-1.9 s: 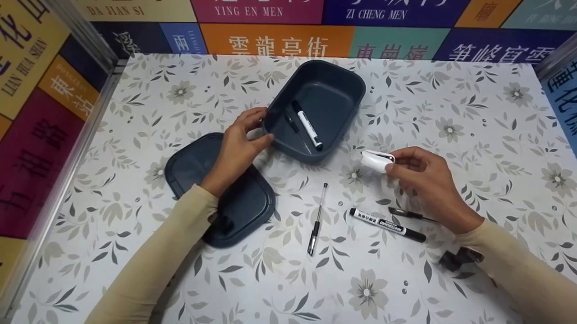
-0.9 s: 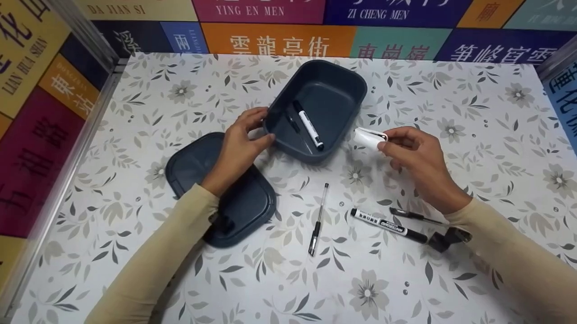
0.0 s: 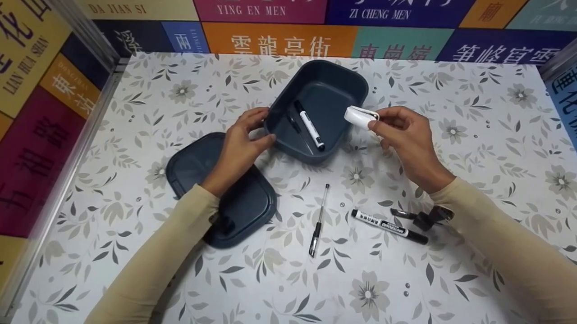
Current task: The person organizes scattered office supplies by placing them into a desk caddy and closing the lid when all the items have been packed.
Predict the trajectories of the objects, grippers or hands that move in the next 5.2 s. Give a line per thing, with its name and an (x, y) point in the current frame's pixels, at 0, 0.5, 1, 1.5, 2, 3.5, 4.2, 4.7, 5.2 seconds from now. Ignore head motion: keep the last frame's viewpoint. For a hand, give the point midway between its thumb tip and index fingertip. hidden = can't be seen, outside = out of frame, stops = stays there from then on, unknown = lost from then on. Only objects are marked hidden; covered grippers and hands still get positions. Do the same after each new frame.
small white stapler: (361, 118) (350, 111) (340, 104) (334, 97) (328, 93) (328, 131) stops
right hand: (376, 116) (365, 108) (355, 103) (347, 96) (341, 88) (362, 108) (390, 133) (395, 154) (396, 181)

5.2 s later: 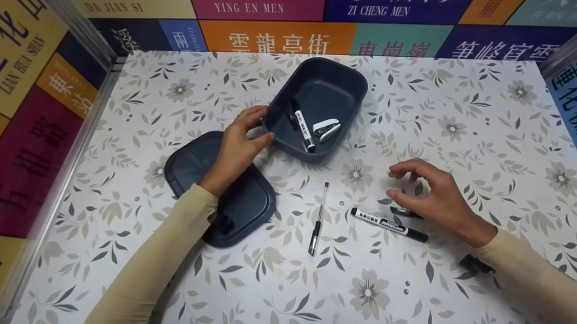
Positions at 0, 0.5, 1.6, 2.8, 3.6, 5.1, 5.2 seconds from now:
white marker with black cap: (389, 224) (389, 224) (389, 224) (388, 224) (387, 216) (383, 164) (381, 162)
right hand: (395, 179) (393, 201) (386, 217) (385, 219) (386, 212) (384, 162) (381, 159)

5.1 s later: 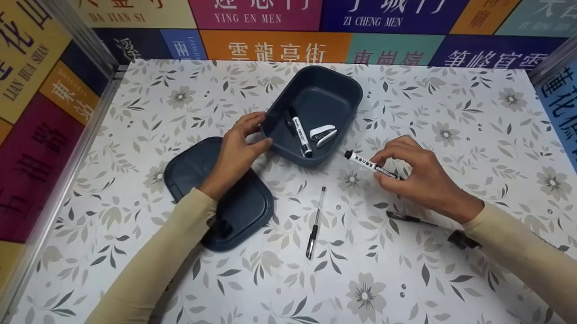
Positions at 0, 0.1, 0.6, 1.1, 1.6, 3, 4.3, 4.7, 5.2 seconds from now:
white marker with black cap: (378, 168) (376, 166) (360, 153) (344, 141) (334, 132) (305, 115) (299, 136) stops
right hand: (379, 166) (376, 164) (360, 150) (345, 139) (336, 128) (308, 113) (320, 125) (329, 132) (340, 144)

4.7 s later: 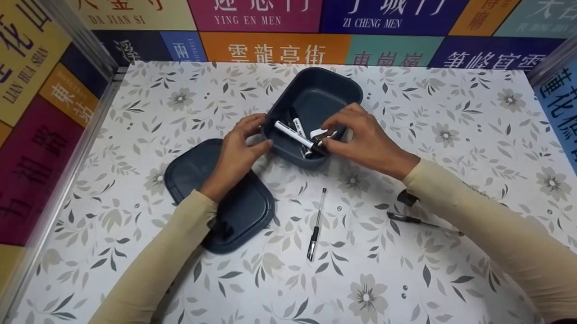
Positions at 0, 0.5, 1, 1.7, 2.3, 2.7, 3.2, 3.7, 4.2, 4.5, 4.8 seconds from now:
right hand: (329, 133) (340, 146) (354, 163) (386, 190) (400, 206) (413, 216) (424, 225) (428, 225) stops

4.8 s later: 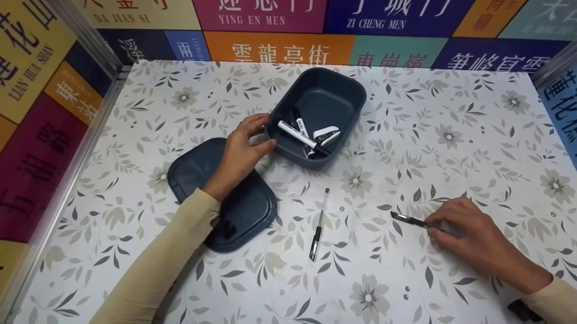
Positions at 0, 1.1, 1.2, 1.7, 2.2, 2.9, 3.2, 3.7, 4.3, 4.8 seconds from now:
clear pen with black cap: (429, 226) (415, 214) (415, 212) (408, 199) (403, 187) (385, 168) (379, 155) (365, 137) (350, 123) (335, 120)
right hand: (432, 224) (417, 212) (417, 210) (412, 198) (407, 185) (389, 165) (382, 152) (367, 134) (352, 121) (339, 116)

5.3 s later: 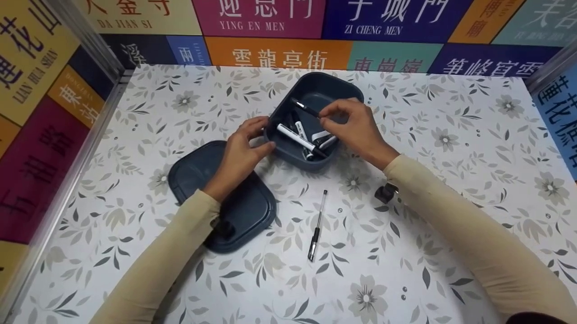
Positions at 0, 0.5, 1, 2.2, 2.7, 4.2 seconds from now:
clear pen with black cap: (321, 118) (314, 134) stops
right hand: (326, 114) (324, 116) (330, 125) (340, 159) (337, 178) (328, 203)

